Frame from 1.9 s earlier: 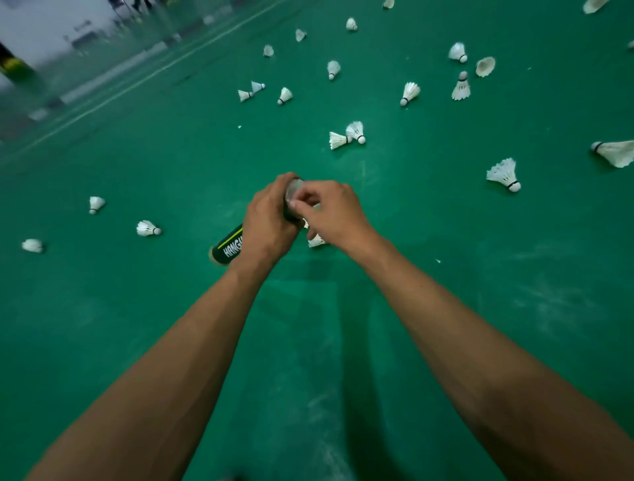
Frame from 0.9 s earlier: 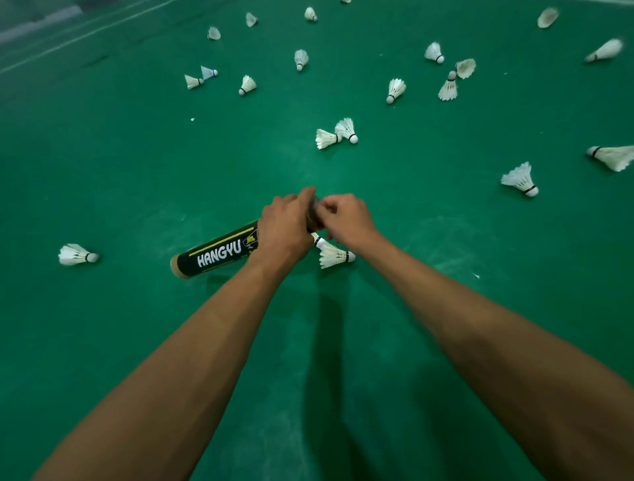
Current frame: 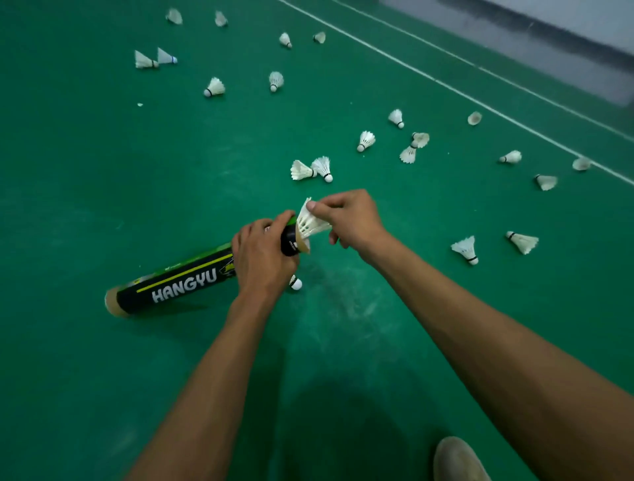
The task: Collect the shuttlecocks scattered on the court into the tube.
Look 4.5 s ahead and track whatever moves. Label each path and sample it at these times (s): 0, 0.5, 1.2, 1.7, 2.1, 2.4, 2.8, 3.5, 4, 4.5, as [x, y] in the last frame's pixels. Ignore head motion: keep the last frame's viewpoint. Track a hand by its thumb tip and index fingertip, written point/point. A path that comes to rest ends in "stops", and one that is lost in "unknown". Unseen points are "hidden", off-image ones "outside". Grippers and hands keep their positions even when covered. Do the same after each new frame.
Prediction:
black shuttlecock tube with tan taped ends: [208, 272] [175, 255] [151, 244] [155, 246] [153, 238] [159, 234] [135, 236] [150, 228] outside hidden
white feather shuttlecock: [311, 221] [258, 181] hidden hidden hidden hidden hidden hidden hidden hidden
white feather shuttlecock: [295, 283] [295, 283] [295, 283] [263, 246] [246, 160] [258, 164] [242, 150] [253, 148] hidden hidden
left hand: [292, 246]/[287, 211] [262, 215]/[240, 169] [245, 215]/[228, 165] [238, 230]/[221, 179] [243, 196]/[222, 150] [251, 199]/[230, 145] [242, 194]/[218, 140] [252, 189]/[233, 136] outside unknown
right hand: [308, 203]/[309, 213] [267, 153]/[256, 196] [281, 176]/[267, 195] [262, 231]/[266, 242] [238, 159]/[237, 181] [273, 126]/[254, 173] [219, 152]/[225, 191] [223, 154]/[224, 185] outside unknown

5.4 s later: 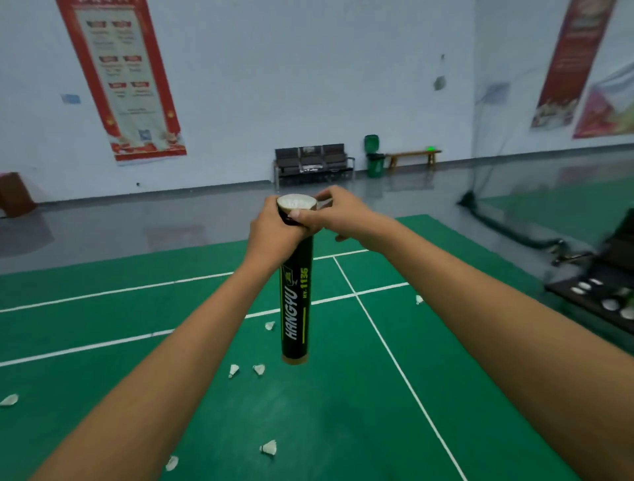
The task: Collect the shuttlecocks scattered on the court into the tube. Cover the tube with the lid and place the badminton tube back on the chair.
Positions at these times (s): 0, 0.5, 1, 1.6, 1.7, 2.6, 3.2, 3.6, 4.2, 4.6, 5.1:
black shuttlecock tube with tan taped ends: [296, 283] [512, 252] [626, 267] [604, 230] [609, 227] [620, 216] [584, 228] [579, 232] [567, 252] [560, 269] [553, 278]
left hand: [316, 223]/[292, 206] [547, 200]/[520, 181] outside outside/[626, 200] outside/[631, 198] outside/[633, 194] [605, 221]/[598, 215] [599, 229]/[592, 224] [584, 251]/[578, 249] [578, 270]/[574, 268] [570, 280]/[566, 279]
right hand: [290, 211]/[315, 197] [539, 188]/[548, 177] outside outside outside outside [600, 223]/[606, 228] [592, 234]/[602, 238] [587, 258]/[594, 261] [574, 278]/[579, 280] [570, 291]/[575, 290]

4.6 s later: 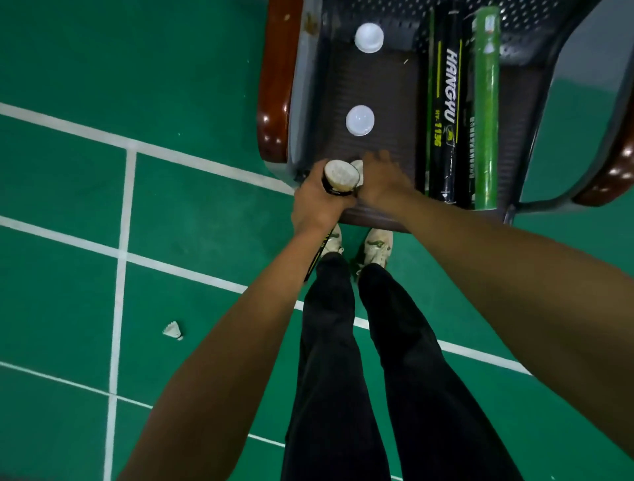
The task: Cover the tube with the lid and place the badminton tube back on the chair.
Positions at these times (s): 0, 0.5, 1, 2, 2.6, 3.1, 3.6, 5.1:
black shuttlecock tube with tan taped ends: [320, 250] [312, 239] [315, 226] [317, 216] [332, 207] [384, 170] [420, 99] [389, 129]
round off-white tube lid: [358, 171] [354, 183] [341, 134] [358, 134] [376, 122] [429, 48] outside outside
left hand: [360, 199]/[338, 164] [348, 196]/[333, 168] [353, 171]/[341, 149] [359, 152]/[358, 130] [389, 142]/[366, 117] [440, 78]/[408, 76] [452, 78]/[440, 93] [443, 89]/[430, 77]
right hand: [356, 195]/[363, 163] [359, 196]/[362, 166] [350, 144]/[345, 143] [364, 152]/[359, 140] [377, 151]/[392, 139] [384, 172]/[406, 173] [442, 103]/[467, 102] [430, 157]/[474, 124]

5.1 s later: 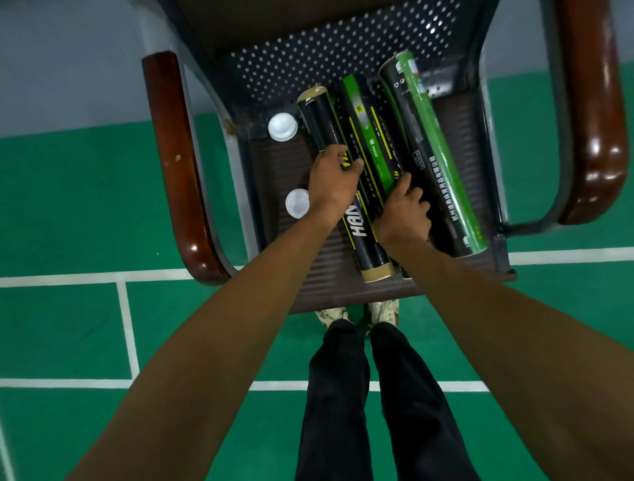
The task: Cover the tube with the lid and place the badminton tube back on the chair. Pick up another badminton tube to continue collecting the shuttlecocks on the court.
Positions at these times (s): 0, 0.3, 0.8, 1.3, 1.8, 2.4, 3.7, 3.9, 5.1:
black shuttlecock tube with tan taped ends: [345, 186] [372, 184] [372, 184] [372, 184] [372, 184] hidden hidden hidden hidden
black and green shuttlecock tube: [377, 159] [369, 149] [301, 121] hidden hidden hidden hidden outside outside
round off-white tube lid: [312, 93] [323, 85] [323, 85] hidden hidden hidden hidden hidden hidden
left hand: [359, 160]/[345, 151] [382, 158]/[352, 151] [300, 41]/[252, 62] unknown
right hand: [379, 222]/[411, 176] [372, 214]/[404, 166] [337, 224]/[375, 147] unknown

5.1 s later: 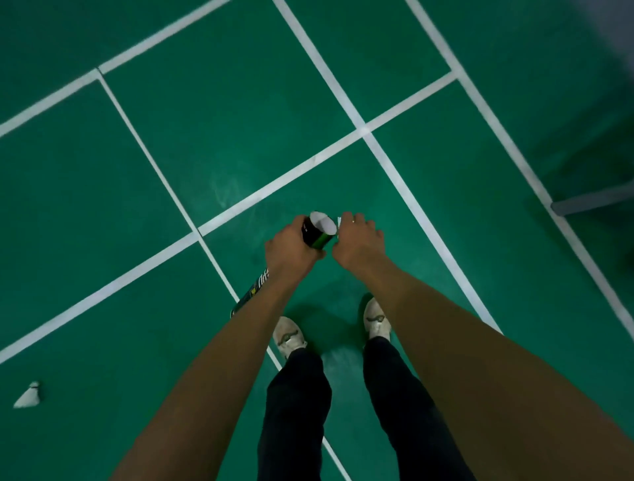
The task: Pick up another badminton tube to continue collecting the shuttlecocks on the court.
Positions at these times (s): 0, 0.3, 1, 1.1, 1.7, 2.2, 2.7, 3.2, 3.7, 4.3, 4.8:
black and green shuttlecock tube: [287, 256] [309, 247] [309, 231] [307, 225] outside hidden hidden hidden hidden hidden hidden
white feather shuttlecock: [340, 222] [340, 222] [336, 209] [335, 194] outside hidden hidden hidden hidden hidden hidden
left hand: [327, 253]/[310, 226] [334, 246]/[322, 229] [325, 234]/[315, 218] [325, 228]/[313, 207] unknown
right hand: [340, 247]/[346, 222] [346, 244]/[352, 227] [341, 211]/[343, 211] [340, 195]/[341, 196] unknown

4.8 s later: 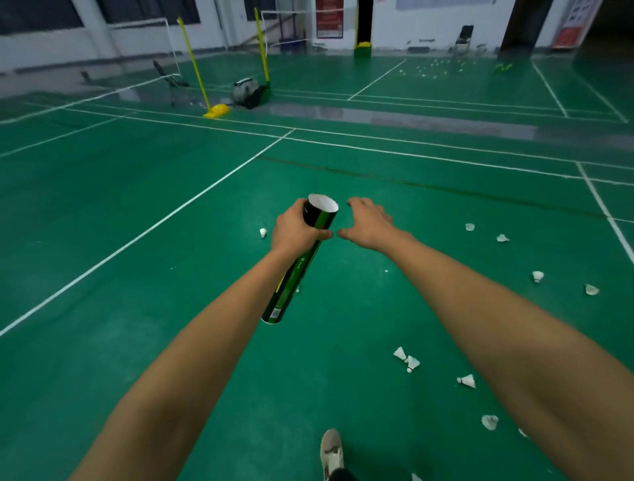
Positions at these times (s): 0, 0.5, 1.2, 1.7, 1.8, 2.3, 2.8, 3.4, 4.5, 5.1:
black and green shuttlecock tube: [299, 264] [207, 163] [148, 126] [170, 116] [177, 117] [211, 141] [224, 178] [244, 211] [262, 205] [265, 208]
white feather shuttlecock: [263, 233] [263, 233] [263, 233] [263, 233] [263, 233] [263, 233] [263, 233] [261, 232] [268, 204] hidden
left hand: [333, 234]/[313, 213] [221, 172]/[213, 149] [158, 133]/[156, 116] [176, 121]/[178, 109] [183, 122]/[184, 110] [216, 142]/[222, 136] [231, 182]/[237, 177] [255, 215]/[259, 210] [266, 211]/[271, 203] [270, 215]/[275, 207]
right hand: [336, 234]/[351, 203] [232, 164]/[241, 144] [168, 130]/[174, 116] [193, 121]/[201, 113] [198, 123]/[205, 115] [223, 138]/[231, 135] [236, 182]/[243, 180] [260, 230]/[263, 230] [264, 202]/[264, 209] [283, 222]/[284, 222]

